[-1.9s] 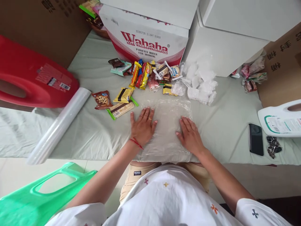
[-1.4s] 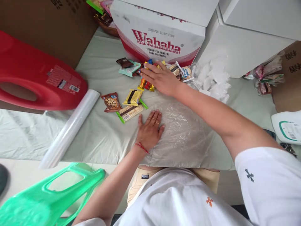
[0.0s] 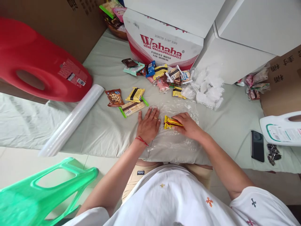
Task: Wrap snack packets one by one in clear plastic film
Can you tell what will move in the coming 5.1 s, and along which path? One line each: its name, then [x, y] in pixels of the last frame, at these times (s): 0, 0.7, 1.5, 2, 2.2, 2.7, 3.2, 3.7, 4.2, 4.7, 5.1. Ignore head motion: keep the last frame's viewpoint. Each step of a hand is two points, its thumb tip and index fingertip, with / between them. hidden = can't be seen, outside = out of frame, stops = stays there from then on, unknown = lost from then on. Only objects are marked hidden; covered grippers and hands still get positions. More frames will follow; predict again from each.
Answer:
clear plastic film sheet: [172, 133] [175, 126] [174, 130] [173, 132] [173, 132] [174, 130] [173, 131] [174, 133] [174, 137] [176, 140] [175, 137]
left hand: [160, 120]/[160, 110] [160, 120]/[160, 110] [156, 122]/[149, 106] [162, 119]/[160, 101] [156, 122]/[157, 118] [166, 120]/[162, 118] [146, 125]/[147, 126] [166, 125]/[165, 115] [154, 143]/[157, 145] [170, 132]/[179, 130] [153, 143]/[162, 143]
right hand: [172, 128]/[170, 119] [178, 109]/[175, 101] [179, 127]/[174, 129] [178, 131]/[169, 133] [179, 132]/[169, 133] [177, 134]/[167, 131] [175, 134]/[169, 132] [175, 135]/[170, 134] [176, 135]/[171, 134] [176, 135]/[171, 134] [179, 135]/[171, 134]

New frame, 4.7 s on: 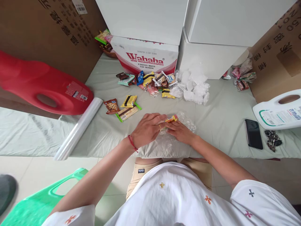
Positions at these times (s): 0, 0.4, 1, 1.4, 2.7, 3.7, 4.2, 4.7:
clear plastic film sheet: [167, 136] [168, 134] [168, 137] [170, 131] [171, 131] [162, 125] [160, 124] [166, 122]
left hand: [159, 128]/[167, 126] [147, 141]/[155, 140] [163, 127]/[170, 124] [161, 132]/[169, 124] [165, 130]/[168, 127] [155, 132]/[152, 129] [149, 128]/[152, 124] [160, 128]/[165, 122]
right hand: [168, 132]/[164, 133] [171, 132]/[165, 132] [171, 132]/[164, 132] [185, 122]/[179, 121] [180, 133]/[176, 133] [166, 118]/[164, 119] [165, 116]/[163, 119] [170, 118]/[167, 111]

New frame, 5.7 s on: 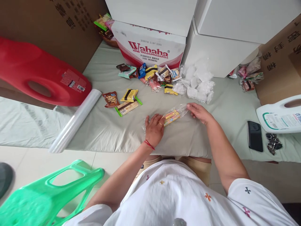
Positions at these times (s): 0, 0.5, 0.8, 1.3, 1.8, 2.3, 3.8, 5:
left hand: [162, 124]/[165, 119] [162, 124]/[168, 117] [167, 125]/[168, 115] [167, 124]/[170, 116] [167, 125]/[171, 117] [165, 125]/[165, 113] [163, 120]/[169, 119] [166, 126]/[169, 109]
right hand: [185, 107]/[186, 107] [190, 106]/[190, 109] [182, 112]/[183, 111] [181, 105]/[182, 105] [172, 115]/[169, 117] [172, 125]/[168, 115] [169, 124]/[168, 107] [167, 138]/[165, 123]

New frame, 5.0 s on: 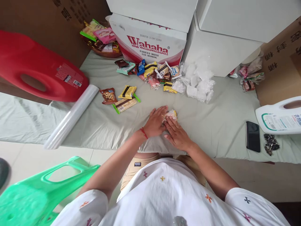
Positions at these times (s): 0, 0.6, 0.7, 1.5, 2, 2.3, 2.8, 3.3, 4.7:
clear plastic film sheet: [170, 116] [167, 118] [166, 118] [165, 108] [161, 121] [162, 118] [194, 126] [249, 69] [249, 69]
yellow and red snack bars: [170, 116] [167, 118] [166, 118] [165, 109] [161, 120] [163, 117] [194, 125] [249, 69] [249, 69]
translucent pink plastic bowl: [105, 48] [105, 48] [105, 48] [105, 48] [105, 48] [105, 48] [105, 48] [105, 48] [102, 60]
pink snack packet: [105, 35] [105, 35] [105, 35] [105, 35] [105, 35] [105, 35] [105, 35] [105, 35] [101, 56]
left hand: [164, 124]/[168, 108] [164, 123]/[167, 111] [164, 123]/[166, 110] [152, 108]/[154, 104] [166, 111]/[161, 110] [165, 107]/[159, 110] [172, 122]/[168, 120] [136, 127]/[133, 126] [114, 74]/[114, 74]
right hand: [165, 136]/[163, 121] [169, 121]/[168, 109] [166, 125]/[166, 108] [172, 114]/[168, 107] [164, 119]/[163, 122] [161, 123]/[161, 121] [194, 131]/[199, 137] [261, 68]/[253, 81] [207, 118]/[207, 119]

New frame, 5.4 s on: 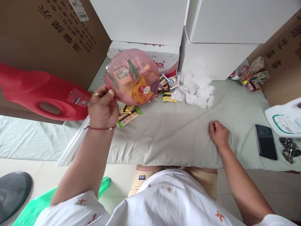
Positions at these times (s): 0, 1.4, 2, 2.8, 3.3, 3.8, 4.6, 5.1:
translucent pink plastic bowl: [133, 77] hidden [255, 96] [250, 75] stops
roll of clear plastic film: [78, 138] [78, 138] [78, 138] [78, 138] [88, 134] [108, 138] [110, 137] [94, 130]
green-ended wafer packet: [129, 117] [129, 117] [129, 117] [129, 117] [142, 119] [144, 120] [149, 122] [149, 122]
yellow packet with white label: hidden [139, 106] [139, 106] [139, 106] [143, 106] [150, 110] stops
left hand: [116, 89]/[111, 90] [179, 129]/[179, 129] unknown

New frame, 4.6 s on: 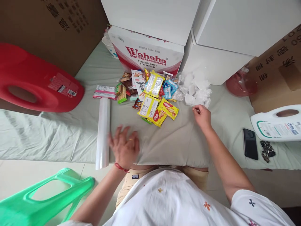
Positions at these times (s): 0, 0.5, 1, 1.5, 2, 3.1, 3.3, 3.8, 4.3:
roll of clear plastic film: [103, 133] [83, 125] [73, 127] stops
crumpled clear film piece: [200, 100] [201, 99] [181, 139] [181, 142] [177, 136] [175, 149] [178, 150] [180, 149] [173, 141]
left hand: [137, 137]/[138, 132] [93, 127]/[85, 114] [178, 143]/[175, 139] [171, 141]/[167, 141] [178, 143]/[174, 145] [176, 139]/[171, 140] [179, 140]/[173, 145] [176, 140]/[171, 141] [185, 146]/[183, 148]
right hand: [193, 108]/[192, 109] [198, 99]/[199, 102] [187, 135]/[186, 139] [195, 141]/[195, 140] [185, 149]/[184, 148] [188, 144]/[185, 143] [195, 140]/[191, 138] [194, 142]/[194, 142] [191, 147]/[188, 144]

